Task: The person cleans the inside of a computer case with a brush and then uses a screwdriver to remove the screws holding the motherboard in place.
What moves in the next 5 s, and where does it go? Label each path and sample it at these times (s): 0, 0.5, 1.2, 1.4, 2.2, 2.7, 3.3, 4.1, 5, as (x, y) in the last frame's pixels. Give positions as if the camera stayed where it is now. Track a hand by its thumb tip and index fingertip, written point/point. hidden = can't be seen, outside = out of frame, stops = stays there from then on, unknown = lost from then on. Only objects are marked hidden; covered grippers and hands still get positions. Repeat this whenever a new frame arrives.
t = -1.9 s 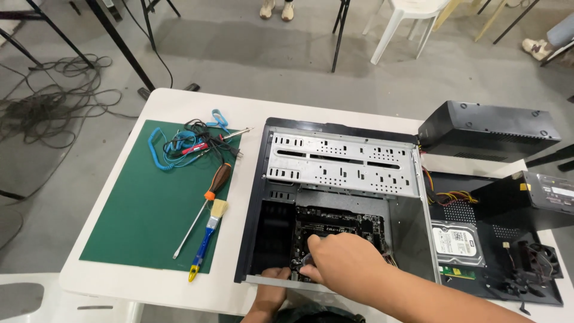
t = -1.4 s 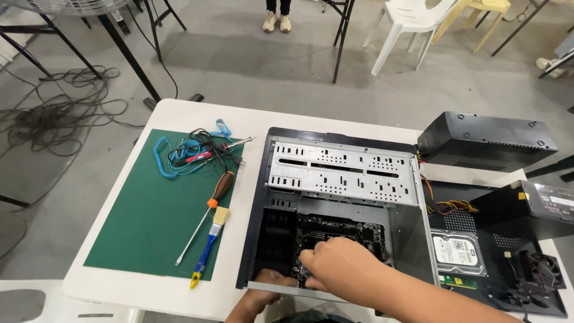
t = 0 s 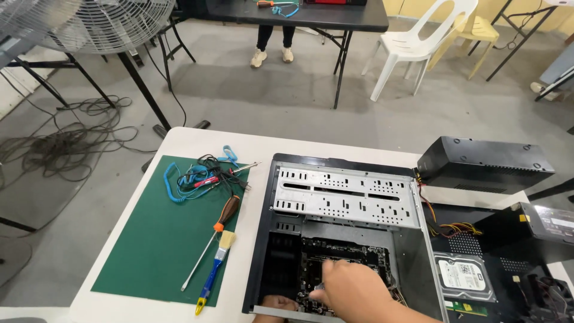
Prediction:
long screwdriver with clear dark handle: (318, 288) hidden hidden hidden hidden hidden (336, 287) (317, 272) (314, 277)
left hand: (298, 302)/(298, 306) (297, 305)/(297, 307) (297, 306)/(291, 311) (298, 307)/(288, 311) (298, 307)/(291, 316) (297, 310)/(298, 311) (291, 308)/(298, 305) (306, 291)/(303, 303) (293, 308)/(297, 302)
right hand: (312, 296)/(336, 279) (311, 317)/(324, 306) (320, 304)/(311, 299) (323, 300)/(313, 304) (335, 301)/(320, 308) (330, 304)/(336, 306) (321, 297)/(327, 289) (308, 283)/(311, 261) (299, 286)/(301, 287)

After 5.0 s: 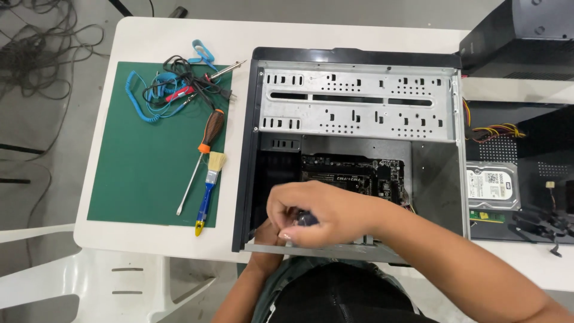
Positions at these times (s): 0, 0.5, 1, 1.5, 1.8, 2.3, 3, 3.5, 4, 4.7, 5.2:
long screwdriver with clear dark handle: (305, 219) (305, 218) (305, 217) (306, 217) (312, 215) (303, 218) (286, 215) (310, 252) (325, 212) (327, 219) (303, 202)
left hand: (291, 227)/(297, 219) (279, 254)/(290, 210) (303, 219)/(289, 211) (326, 221)/(300, 209) (319, 217)/(299, 219) (325, 218)/(304, 217) (315, 234)/(297, 224) (298, 255)/(297, 240) (321, 233)/(302, 215) (321, 227)/(299, 220) (319, 219)/(293, 207)
right hand: (285, 233)/(289, 231) (293, 249)/(294, 248) (297, 239)/(309, 205) (315, 259)/(308, 197) (348, 224)/(322, 230) (296, 243)/(323, 207) (309, 259)/(282, 215) (286, 290)/(315, 276) (313, 206)/(303, 218) (291, 214)/(302, 234) (314, 179)/(297, 187)

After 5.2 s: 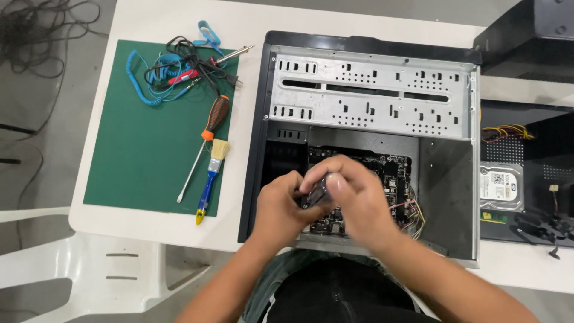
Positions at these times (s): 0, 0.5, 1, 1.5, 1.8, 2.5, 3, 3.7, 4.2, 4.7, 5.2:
long screwdriver with clear dark handle: (316, 194) (318, 195) (339, 208) (339, 210) (314, 203) (325, 179) (332, 206) (481, 252) (435, 222) (433, 220) (427, 225)
left hand: (329, 212)/(303, 199) (328, 223)/(320, 205) (330, 230)/(327, 222) (322, 226)/(309, 212) (327, 225)/(315, 206) (319, 198)/(300, 205) (320, 227)/(316, 218) (296, 208)/(302, 202) (304, 209)/(296, 214) (306, 210)/(296, 211) (313, 205)/(312, 199)
right hand: (332, 170)/(312, 178) (293, 218)/(289, 209) (336, 224)/(322, 226) (312, 213)/(330, 238) (316, 173)/(303, 183) (309, 180)/(307, 175) (310, 218)/(315, 230) outside/(552, 303) (482, 230)/(475, 258) (480, 228)/(475, 255) (483, 255)/(438, 241)

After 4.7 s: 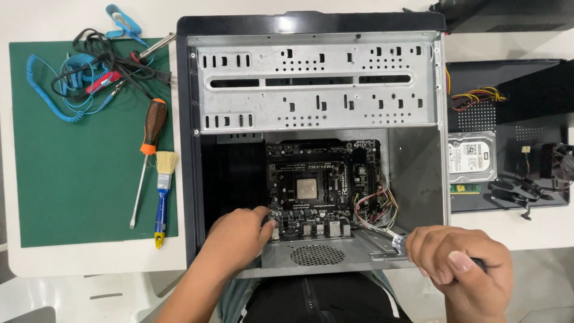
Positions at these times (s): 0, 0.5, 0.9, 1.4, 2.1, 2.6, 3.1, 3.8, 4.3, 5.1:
left hand: (272, 221)/(264, 221) (278, 218)/(278, 207) (278, 220)/(277, 208) stops
right hand: (452, 256)/(448, 282) (456, 296)/(408, 266) (444, 305)/(429, 262) (472, 267)/(428, 238) (465, 270)/(424, 245) (472, 274)/(419, 224) (434, 269)/(445, 239) (462, 264)/(413, 220) (450, 280)/(440, 236) (495, 257)/(426, 239)

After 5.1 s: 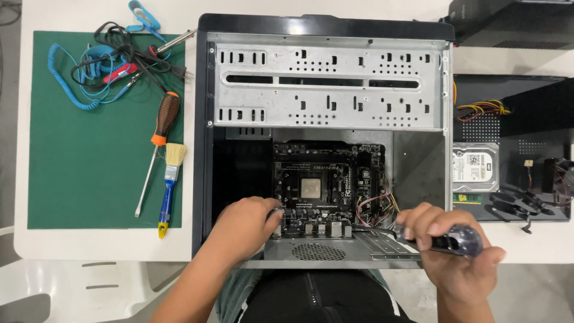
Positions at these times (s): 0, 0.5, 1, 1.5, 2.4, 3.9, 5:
long screwdriver with clear dark handle: (405, 234) (435, 244) (497, 273) (449, 236) (440, 241) (431, 247) (433, 242)
left hand: (279, 213)/(278, 204) (290, 220)/(294, 216) (346, 231)/(352, 229) (303, 215)/(301, 224) (298, 218)/(300, 226) (284, 218)/(296, 223) (286, 214)/(294, 223)
right hand: (498, 251)/(431, 235) (572, 289)/(507, 262) outside (546, 252)/(484, 248) (515, 274)/(469, 252) (485, 280)/(475, 237) (484, 253)/(466, 221)

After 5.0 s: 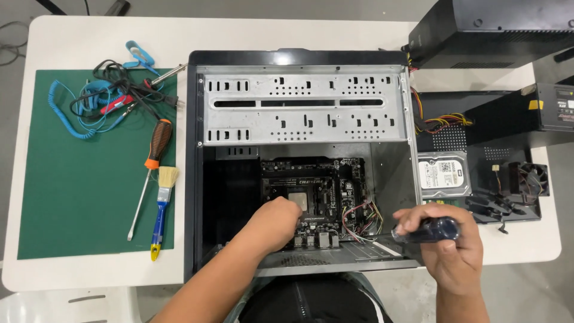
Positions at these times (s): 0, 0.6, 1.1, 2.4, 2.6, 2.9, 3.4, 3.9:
long screwdriver with clear dark handle: (404, 236) (417, 235) (418, 227) (434, 258) (424, 249) (406, 264) (419, 259) (425, 265)
left hand: (274, 227)/(282, 234) (276, 228)/(280, 234) (278, 231)/(281, 239) (277, 225)/(282, 234) (276, 224)/(282, 233) (284, 222)/(287, 232) (311, 229)/(297, 235) (301, 228)/(291, 230)
right hand: (445, 241)/(429, 215) (475, 249)/(449, 237) (485, 255)/(456, 244) (465, 266)/(440, 256) (446, 262)/(433, 238) (431, 273)/(396, 249) (467, 270)/(445, 245) (458, 266)/(452, 255)

